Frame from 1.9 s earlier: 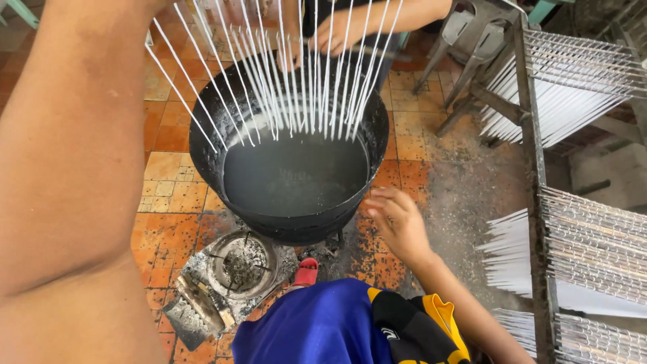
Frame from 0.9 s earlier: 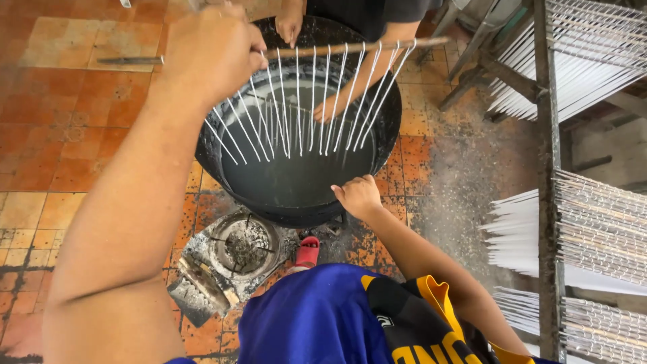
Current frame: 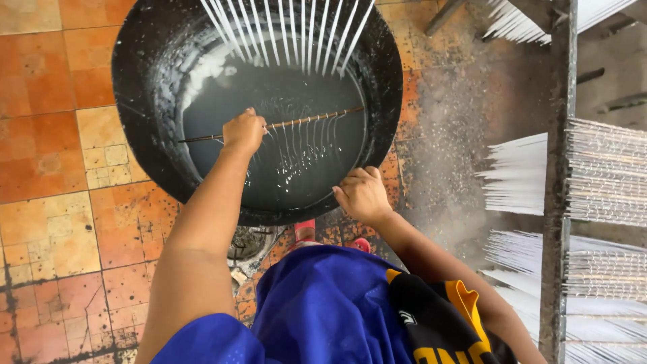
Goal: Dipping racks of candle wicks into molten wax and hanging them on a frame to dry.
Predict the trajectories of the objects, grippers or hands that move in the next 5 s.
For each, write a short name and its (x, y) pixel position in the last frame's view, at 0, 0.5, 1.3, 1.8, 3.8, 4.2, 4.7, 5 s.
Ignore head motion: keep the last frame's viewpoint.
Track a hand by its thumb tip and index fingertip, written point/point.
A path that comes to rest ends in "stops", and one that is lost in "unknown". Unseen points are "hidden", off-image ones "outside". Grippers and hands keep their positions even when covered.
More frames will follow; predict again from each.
wooden rod with wax-coated wicks: (278, 126) (276, 117) (276, 117) (268, 111) (222, 119) (266, 112) (277, 138) (276, 126)
left hand: (263, 132)/(263, 130) (264, 121)/(266, 121) (265, 120)/(266, 123) (252, 113)/(254, 114) (522, 64)/(508, 74) (166, 104)/(174, 90) (250, 148)/(248, 141) (256, 130)/(255, 129)
right hand: (333, 187)/(345, 195) (334, 185)/(342, 194) (334, 179)/(341, 189) (365, 156)/(358, 144) (538, 28)/(544, 31) (501, 33)/(508, 31) (438, 128)/(441, 72) (369, 148)/(377, 123)

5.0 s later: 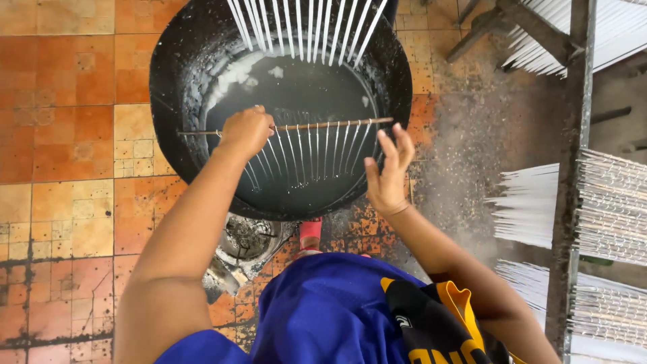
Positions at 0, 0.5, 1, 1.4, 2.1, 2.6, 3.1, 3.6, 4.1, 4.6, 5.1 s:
wooden rod with wax-coated wicks: (288, 129) (293, 129) (295, 126) (296, 125) (291, 65) (273, 4) (280, 31) (271, 40) (274, 53) (281, 78) (289, 145)
left hand: (269, 132)/(269, 131) (279, 133)/(279, 130) (281, 126)/(281, 128) (282, 123)/(284, 128) (250, 65)/(248, 65) outside (197, 28)/outside (205, 34)/(210, 42) (178, 62)/(183, 80) (237, 93)/(224, 110) (268, 155)/(262, 153)
right hand: (371, 155)/(379, 130) (360, 156)/(352, 139) (359, 157)/(350, 138) (361, 153)/(351, 137) (397, 99)/(397, 86) outside outside outside outside (395, 32)/(397, 30) (388, 158)/(411, 97)

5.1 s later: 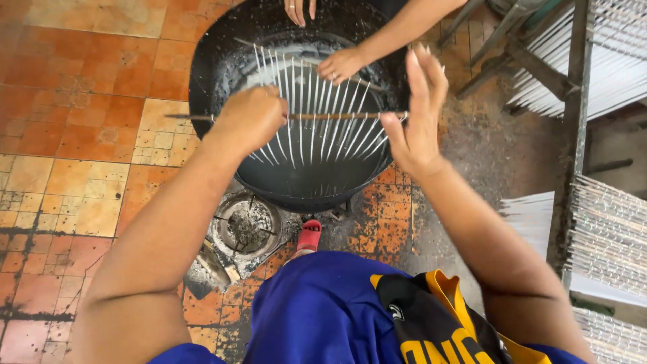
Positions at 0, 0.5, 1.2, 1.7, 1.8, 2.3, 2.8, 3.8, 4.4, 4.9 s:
wooden rod with wax-coated wicks: (303, 119) (305, 132) (304, 128) (306, 124) (304, 118) (289, 65) (293, 41) (306, 33) (301, 65) (294, 134)
left hand: (284, 124)/(279, 123) (292, 134)/(292, 133) (293, 125)/(292, 131) (295, 124)/(295, 125) (291, 118)/(292, 118) (268, 64)/(268, 66) (253, 41)/(251, 36) (255, 25)/(259, 24) (265, 65)/(265, 64) (280, 136)/(281, 134)
right hand: (388, 112)/(411, 60) (363, 146)/(358, 146) (351, 154)/(349, 153) (351, 154)/(348, 152) (346, 157)/(347, 153) (375, 120)/(375, 122) (433, 26)/(426, 18) (478, 29)/outside (461, 141)/(480, 111) (395, 152)/(389, 151)

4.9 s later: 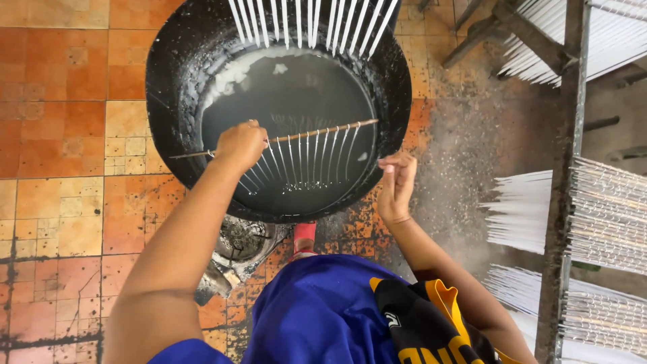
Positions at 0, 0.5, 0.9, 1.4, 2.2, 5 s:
wooden rod with wax-coated wicks: (278, 142) (282, 131) (286, 125) (282, 122) (270, 102) hidden
left hand: (263, 146)/(263, 144) (271, 134)/(272, 133) (270, 124)/(272, 128) (267, 125)/(266, 124) (245, 102)/(242, 103) unknown
right hand: (392, 165)/(385, 163) (353, 156)/(355, 153) (356, 154)/(356, 150) (379, 170)/(383, 168) outside unknown

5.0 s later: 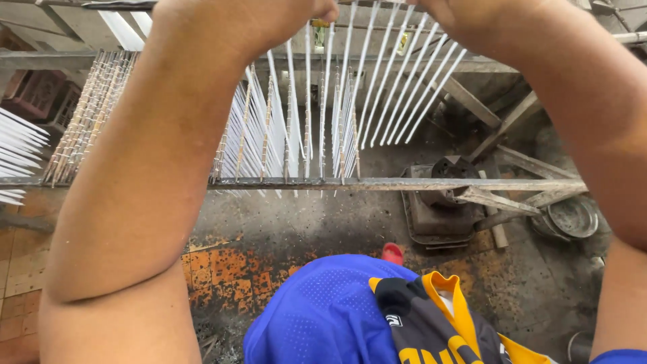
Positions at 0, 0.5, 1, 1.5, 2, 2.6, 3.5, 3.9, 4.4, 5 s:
wooden rod with wax-coated wicks: hidden hidden (453, 31) (435, 97) (403, 120) (375, 122) (365, 126) stops

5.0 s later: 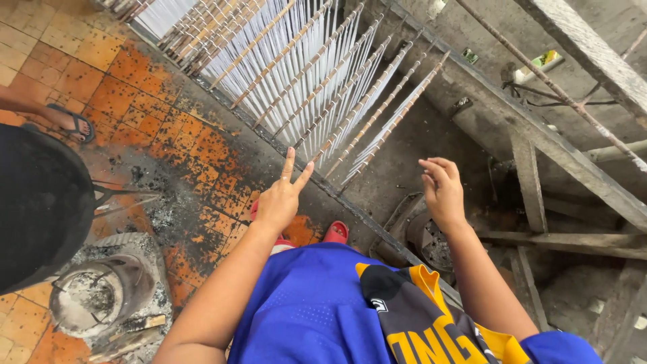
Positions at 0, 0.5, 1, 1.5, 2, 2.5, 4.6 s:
left hand: (285, 195)/(312, 163) (269, 187)/(299, 161) (216, 117)/(218, 109) (165, 44)/(163, 43) (184, 59)/(182, 57) (164, 37)/(164, 32) outside
right hand: (426, 175)/(422, 162) (396, 182)/(392, 169) (341, 171)/(340, 157) (320, 154)/(318, 146) (314, 153)/(315, 145) (315, 155)/(315, 148) (340, 250)/(331, 243)

